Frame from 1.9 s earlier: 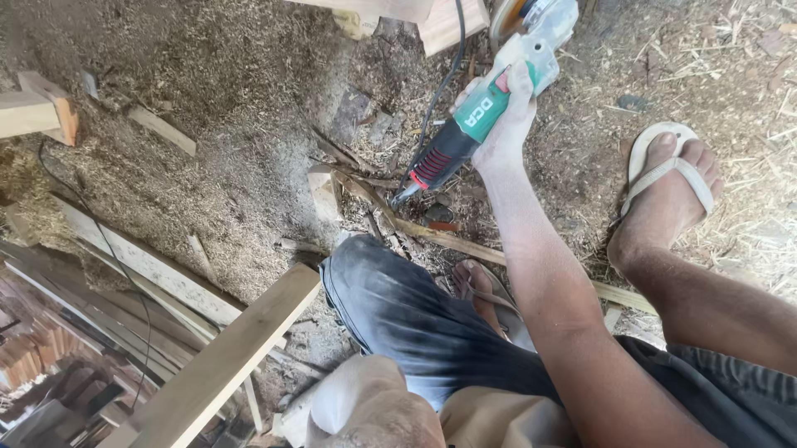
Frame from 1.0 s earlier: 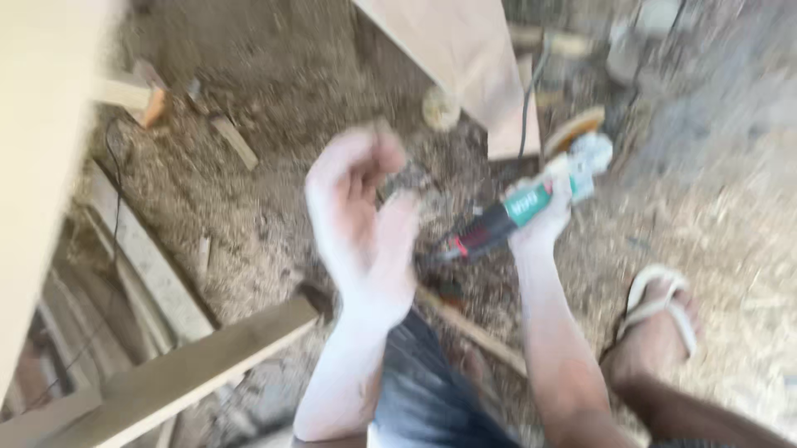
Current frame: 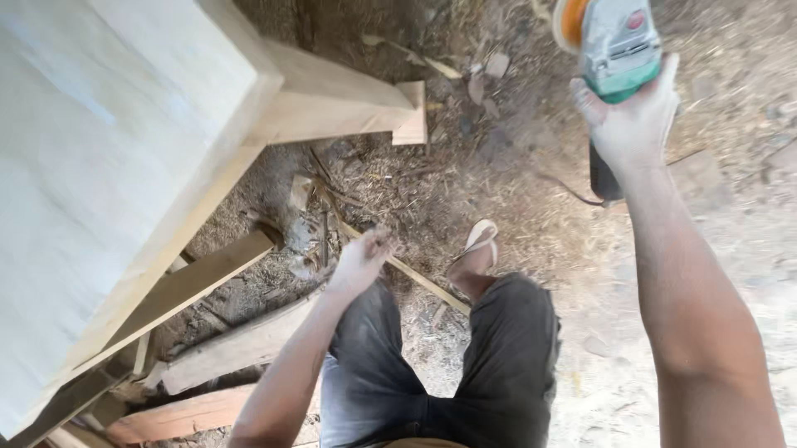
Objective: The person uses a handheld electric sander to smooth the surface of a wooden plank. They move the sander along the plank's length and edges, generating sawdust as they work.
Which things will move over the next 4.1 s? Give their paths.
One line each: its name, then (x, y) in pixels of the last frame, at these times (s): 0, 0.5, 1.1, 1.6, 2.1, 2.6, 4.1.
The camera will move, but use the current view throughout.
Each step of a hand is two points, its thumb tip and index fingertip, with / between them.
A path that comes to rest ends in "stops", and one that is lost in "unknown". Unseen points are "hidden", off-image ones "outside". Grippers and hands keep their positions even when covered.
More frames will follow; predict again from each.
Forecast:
green angle grinder with orange sanding disc: (615, 82) (476, 64) (384, 67) (343, 55) (360, 78) (347, 72) (364, 92)
left hand: (392, 248)/(387, 231) (449, 98)/(452, 95) (399, 84)/(400, 112) (358, 64)/(358, 102) (373, 72)/(365, 111) (362, 65)/(354, 112) (378, 92)/(375, 131)
right hand: (579, 87)/(640, 61) outside/(453, 5) (365, 38)/(373, 59) (314, 36)/(324, 50) (342, 53)/(349, 78) (328, 49)/(341, 73) (340, 67)/(352, 96)

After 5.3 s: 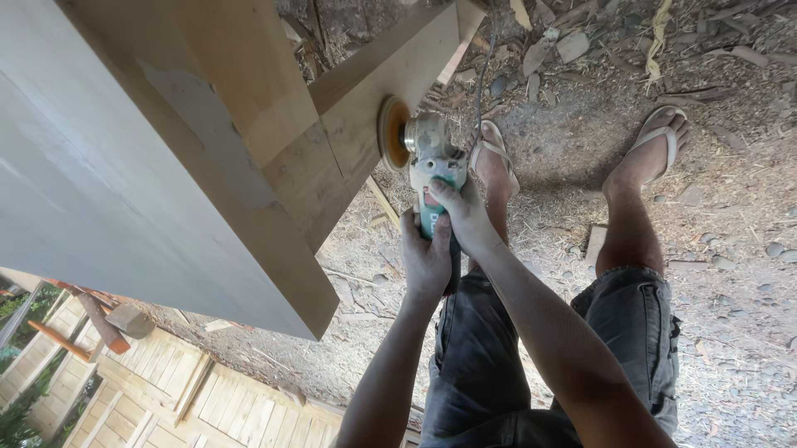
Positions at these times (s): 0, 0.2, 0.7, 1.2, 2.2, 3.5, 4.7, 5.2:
green angle grinder with orange sanding disc: (435, 189) (431, 191) (402, 229) (421, 201) (414, 196) (420, 180) (473, 82) (477, 60)
left hand: (446, 215)/(430, 210) (445, 216)/(423, 207) (414, 269)/(397, 243) (432, 232)/(411, 215) (423, 230)/(405, 211) (428, 214)/(407, 199) (482, 89)/(468, 97) (486, 64)/(469, 73)
right hand: (434, 184)/(427, 173) (432, 181)/(426, 163) (395, 241)/(391, 190) (409, 195)/(407, 170) (402, 198)/(402, 165) (410, 186)/(405, 158) (477, 67)/(472, 69) (480, 42)/(473, 48)

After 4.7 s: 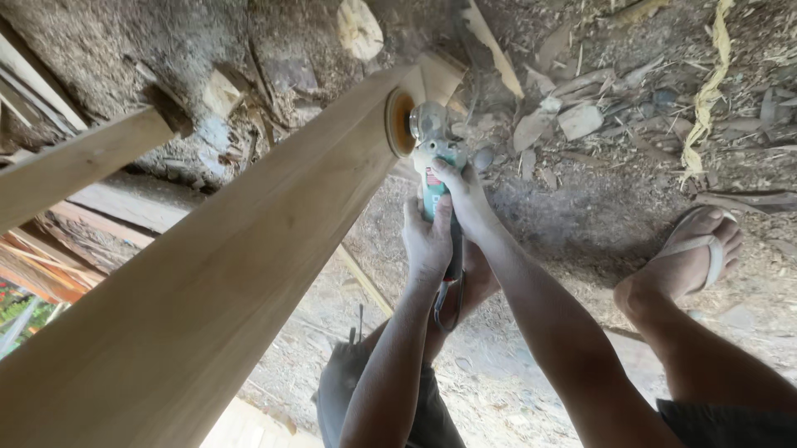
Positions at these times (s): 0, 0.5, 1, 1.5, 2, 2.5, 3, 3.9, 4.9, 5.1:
green angle grinder with orange sanding disc: (437, 178) (446, 141) (450, 140) (423, 178) (370, 279) (408, 214) (354, 319) (418, 205) (346, 326) (382, 252)
left hand: (446, 195)/(431, 196) (455, 153)/(436, 155) (458, 152)/(437, 154) (432, 204)/(418, 195) (378, 317)/(372, 275) (408, 238)/(400, 220) (368, 376)/(355, 321) (424, 236)/(410, 220) (379, 332)/(333, 318) (395, 276)/(378, 248)
right hand: (440, 160)/(438, 154) (449, 120)/(442, 121) (450, 121)/(444, 124) (415, 175)/(413, 163) (359, 316)/(368, 248) (397, 217)/(400, 171) (329, 380)/(342, 297) (410, 214)/(412, 182) (360, 376)/(365, 292) (380, 285)/(388, 227)

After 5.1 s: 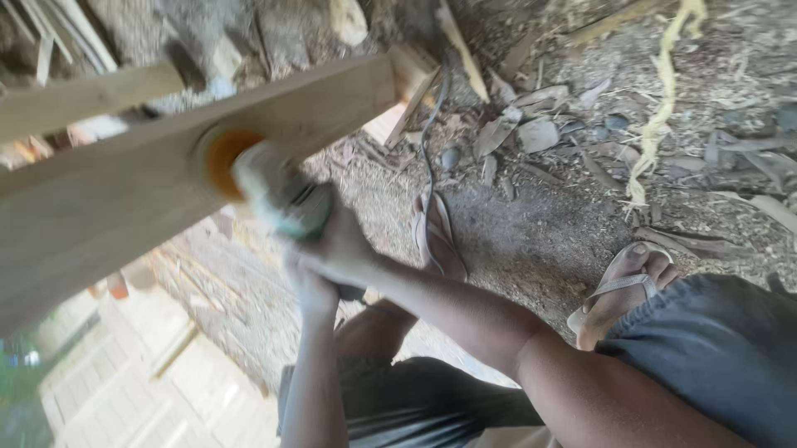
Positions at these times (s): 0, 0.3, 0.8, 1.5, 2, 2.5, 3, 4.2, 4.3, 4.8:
green angle grinder with orange sanding disc: (296, 214) (378, 170) (399, 147) (406, 139) (357, 167) (387, 139) (405, 124) (324, 176) (313, 196) (304, 188)
left hand: (307, 240)/(304, 214) (378, 193)/(373, 185) (400, 169)/(396, 173) (403, 155)/(400, 165) (357, 191)/(354, 175) (386, 159)/(386, 164) (403, 149)/(395, 157) (323, 214)/(321, 185) (309, 226)/(313, 199) (306, 218)/(316, 196)
right hand: (277, 239)/(304, 191) (367, 170)/(381, 145) (397, 143)/(398, 141) (401, 129)/(400, 128) (343, 170)/(359, 132) (378, 132)/(380, 121) (398, 118)/(400, 119) (300, 189)/(314, 152) (285, 214)/(305, 167) (280, 209)/(305, 162)

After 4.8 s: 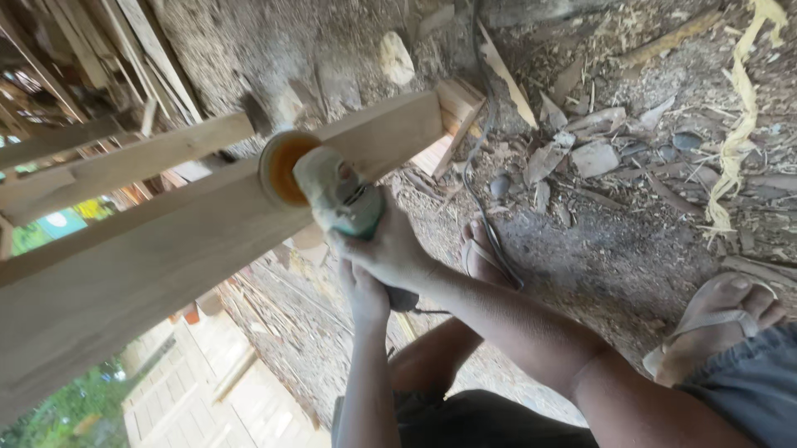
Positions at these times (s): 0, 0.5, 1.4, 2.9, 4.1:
green angle grinder with orange sanding disc: (355, 220) (411, 182) (347, 269) (386, 241) (458, 196)
left hand: (357, 249)/(367, 227) (410, 204)/(411, 198) (346, 305)/(348, 273) (383, 267)/(383, 244) (455, 199)/(449, 201)
right hand: (333, 240)/(356, 196) (397, 178)/(409, 158) (321, 292)/(339, 243) (369, 251)/(385, 217) (454, 174)/(457, 166)

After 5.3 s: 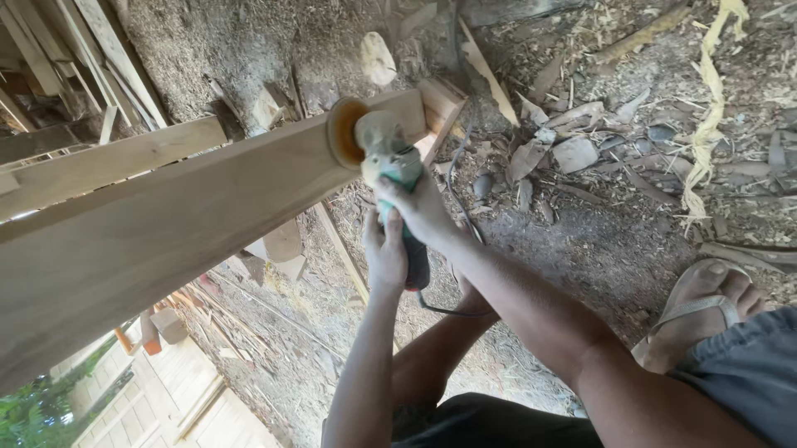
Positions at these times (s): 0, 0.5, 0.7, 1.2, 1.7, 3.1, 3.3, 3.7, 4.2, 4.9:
green angle grinder with orange sanding disc: (395, 187) (417, 174) (429, 174) (419, 170) (328, 221) (224, 303) (277, 258) (395, 146) (460, 104) (304, 200)
left hand: (392, 211)/(395, 208) (414, 196)/(416, 202) (426, 181)/(424, 190) (416, 182)/(409, 181) (330, 253)/(335, 228) (238, 354)/(258, 292) (290, 299)/(295, 261) (309, 293)/(228, 257) (295, 251)/(218, 190) (167, 391)/(51, 423)
right hand: (379, 186)/(383, 167) (408, 168)/(410, 161) (420, 153)/(420, 153) (410, 152)/(411, 145) (303, 236)/(316, 198) (183, 376)/(201, 282) (247, 303)/(265, 235) (381, 137)/(396, 108) (460, 77)/(487, 50) (274, 221)/(299, 152)

